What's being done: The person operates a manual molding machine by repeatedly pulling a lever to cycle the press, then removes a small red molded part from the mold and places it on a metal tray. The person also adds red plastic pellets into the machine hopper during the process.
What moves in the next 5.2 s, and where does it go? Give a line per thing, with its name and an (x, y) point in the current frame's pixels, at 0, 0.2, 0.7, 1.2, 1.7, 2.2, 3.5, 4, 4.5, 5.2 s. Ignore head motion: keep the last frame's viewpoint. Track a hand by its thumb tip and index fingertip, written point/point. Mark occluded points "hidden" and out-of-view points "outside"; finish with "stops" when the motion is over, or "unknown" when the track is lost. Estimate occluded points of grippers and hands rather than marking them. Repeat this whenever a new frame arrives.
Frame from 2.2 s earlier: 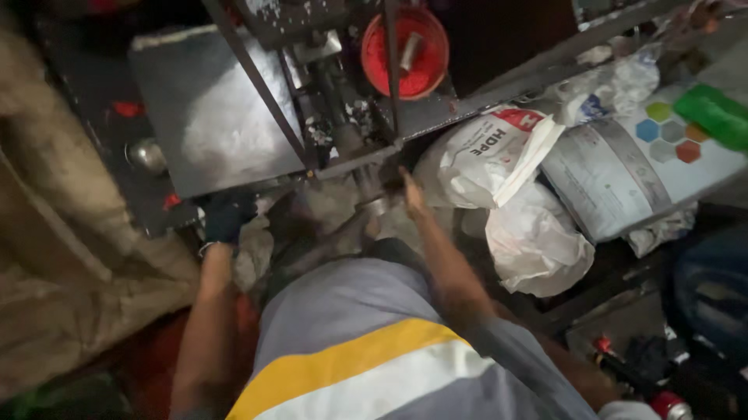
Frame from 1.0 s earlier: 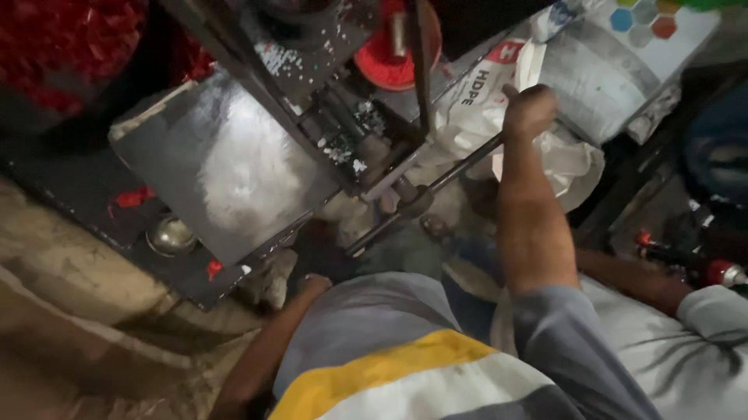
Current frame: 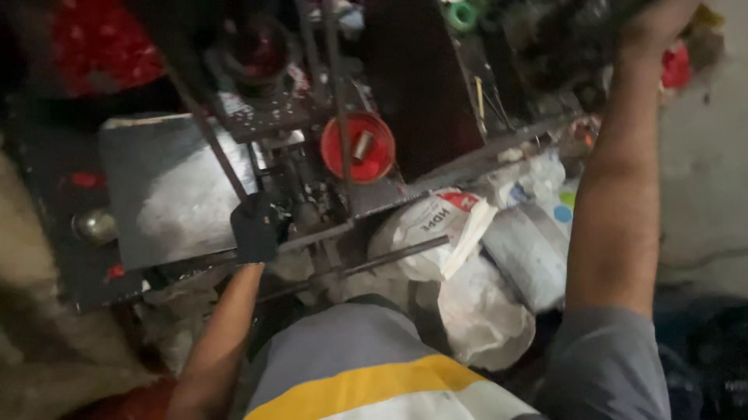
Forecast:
metal T-bar clamp handle: (331, 278) (331, 278) (331, 278) (331, 278) (331, 278) (331, 278) (332, 277) (351, 278) (341, 282) (324, 281)
long dark press lever: (608, 33) (631, 2) (614, 26) (607, 26) (599, 32) (598, 29) outside hidden hidden hidden
left hand: (263, 196)/(275, 202) (261, 202)/(271, 210) (262, 203)/(274, 209) (261, 202)/(271, 206) (256, 199)/(265, 211) (254, 195)/(264, 206) (268, 313)/(258, 280) (264, 309)/(259, 298) (280, 293)/(282, 294) (213, 227)/(218, 225)
right hand: outside outside outside outside outside (593, 10)/(604, 4) (648, 39)/(623, 47) (481, 227)/(463, 238) (289, 358)/(295, 341) (214, 263)/(230, 266)

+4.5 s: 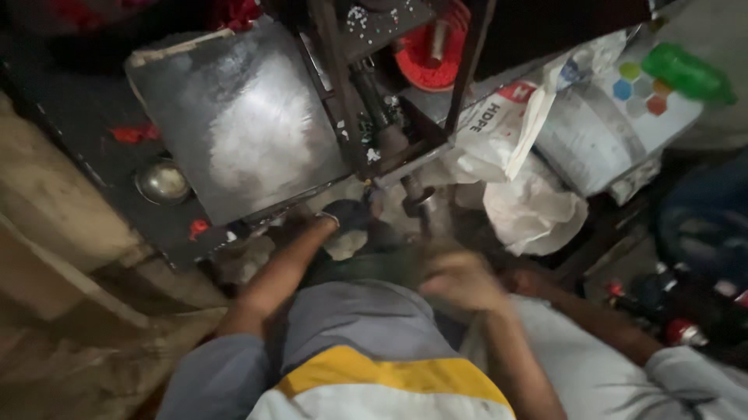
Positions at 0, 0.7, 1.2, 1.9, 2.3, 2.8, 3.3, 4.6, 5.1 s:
steel mold half with guide pins: hidden hidden hidden hidden hidden (343, 65) (226, 151) (220, 139) (231, 118)
steel mold cavity block: hidden hidden hidden hidden hidden (371, 72) (234, 164) (209, 154) (218, 128)
left hand: (367, 219)/(365, 219) (301, 162)/(302, 158) (327, 90)/(311, 71) (322, 101)/(306, 77) (323, 98)/(307, 72) (326, 97)/(301, 42) (277, 171)/(210, 150) (238, 149)/(225, 140) (258, 138)/(212, 96)
right hand: (424, 285)/(424, 269) (329, 202)/(341, 203) (396, 52)/(391, 47) (386, 53)/(379, 49) (380, 62)/(372, 58) (405, 61)/(400, 57) (290, 165)/(287, 159) (255, 177)/(259, 113) (262, 158)/(266, 105)

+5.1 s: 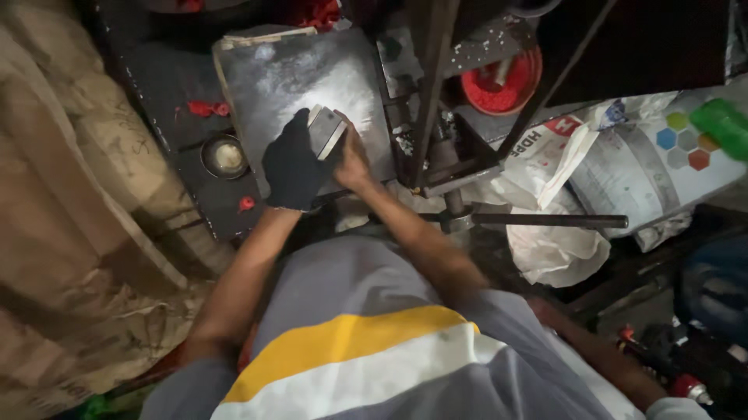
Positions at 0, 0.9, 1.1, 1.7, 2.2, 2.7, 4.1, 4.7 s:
steel mold half with guide pins: (320, 126) (305, 122) (300, 118) (297, 130) stops
steel mold cavity block: (334, 139) (329, 151) (350, 165) (351, 173) (350, 171) (345, 177) (345, 174) (323, 153)
small red molded part: hidden hidden (342, 158) (346, 167) (346, 164) (327, 121) hidden hidden
left hand: (336, 146)/(304, 104) (299, 89)/(280, 93) (282, 91)/(275, 94) (351, 193)/(327, 167) (356, 188)/(328, 160) (357, 197)/(329, 167) (286, 120)/(283, 93) (286, 113)/(285, 89)
right hand: (324, 162)/(338, 116) (320, 171)/(339, 122) (340, 190)/(366, 140) (363, 173)/(367, 160) (350, 176)/(356, 165) (347, 127)/(348, 123) (339, 194)/(366, 152) (317, 171)/(341, 122)

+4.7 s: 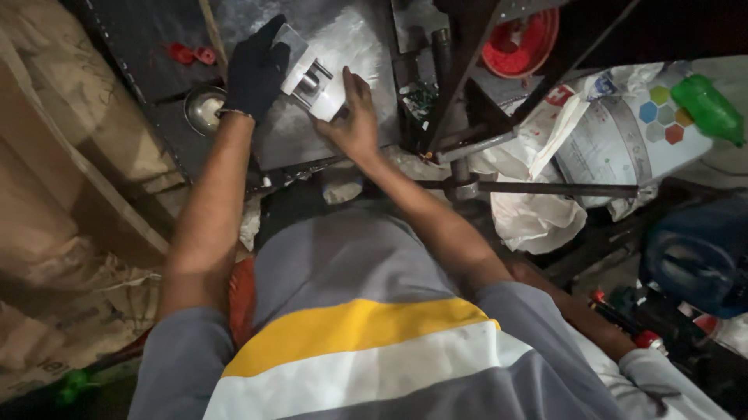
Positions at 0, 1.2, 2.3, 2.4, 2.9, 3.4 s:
steel mold half with guide pins: (293, 63) (358, 25) hidden hidden (499, 30) (499, 30)
steel mold cavity block: (331, 98) (373, 50) hidden hidden (492, 38) (492, 38)
left hand: (282, 48)/(281, 17) (373, 79)/(322, 7) (430, 22)/outside (429, 25)/outside (313, 159)/(317, 145) (396, 207)/(392, 180)
right hand: (317, 121)/(346, 64) (473, 109)/(481, 102) (472, 99)/(475, 92) (471, 102)/(474, 96) (481, 166)/(489, 157) (517, 162)/(509, 158)

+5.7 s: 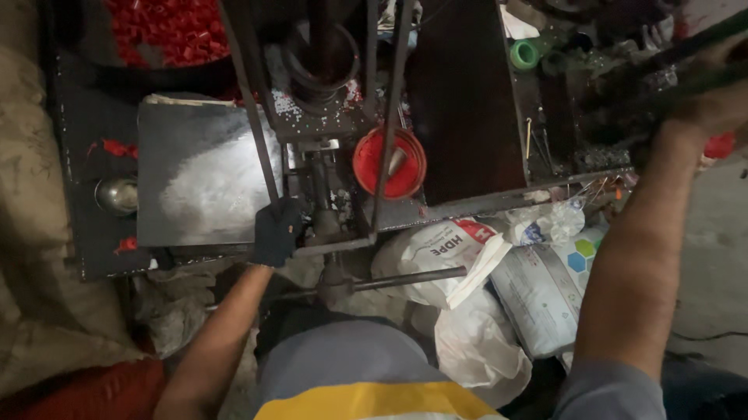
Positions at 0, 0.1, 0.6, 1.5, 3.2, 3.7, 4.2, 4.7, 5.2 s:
metal T-bar clamp handle: (335, 288) (335, 288) (335, 288) (335, 288) (337, 280) (363, 286) (337, 288) (347, 285) (347, 280)
long dark press lever: (690, 89) (686, 90) (663, 96) (655, 99) hidden hidden hidden hidden hidden
left hand: (295, 202)/(302, 211) (295, 202)/(303, 210) (295, 205)/(302, 212) (291, 205)/(301, 207) (254, 302)/(254, 283) (273, 309)/(271, 300) (281, 281)/(288, 280) (209, 218)/(215, 215) (276, 188)/(271, 175)
right hand: (717, 36)/(746, 30) (712, 39)/(739, 35) (682, 58)/(699, 57) (666, 72)/(678, 73) unknown

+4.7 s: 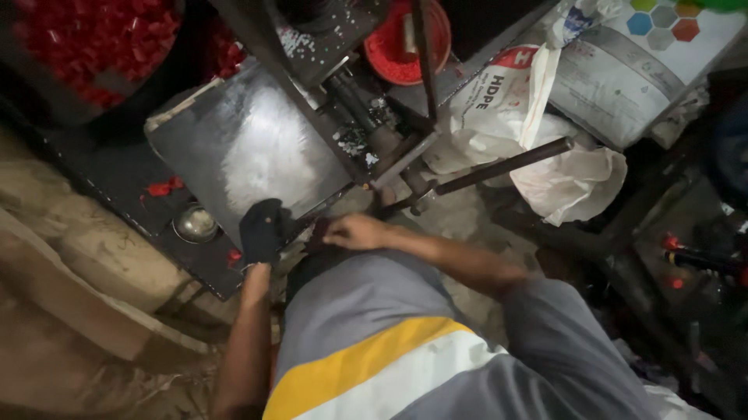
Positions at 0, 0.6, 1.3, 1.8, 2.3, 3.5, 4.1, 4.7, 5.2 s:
steel mold half with guide pins: (328, 72) (328, 72) (298, 95) (263, 156) (230, 178) (223, 173) (238, 175) stops
steel mold cavity block: (333, 79) (333, 79) (309, 99) (283, 161) (242, 184) (220, 192) (227, 189) (232, 195) (289, 201)
left hand: (272, 209)/(275, 204) (306, 146)/(293, 136) (294, 131)/(258, 105) (287, 181)/(224, 162) (276, 186)/(209, 186) (244, 174)/(236, 172) (254, 180)/(213, 164) (222, 148)/(213, 156) (204, 186)/(201, 176)
right hand: (333, 237)/(336, 234) (345, 60)/(344, 61) (349, 53)/(349, 34) (338, 66)/(339, 61) (386, 43)/(406, 25) (257, 206)/(237, 149) (267, 193)/(259, 142) (257, 202)/(255, 146) (311, 217)/(323, 160)

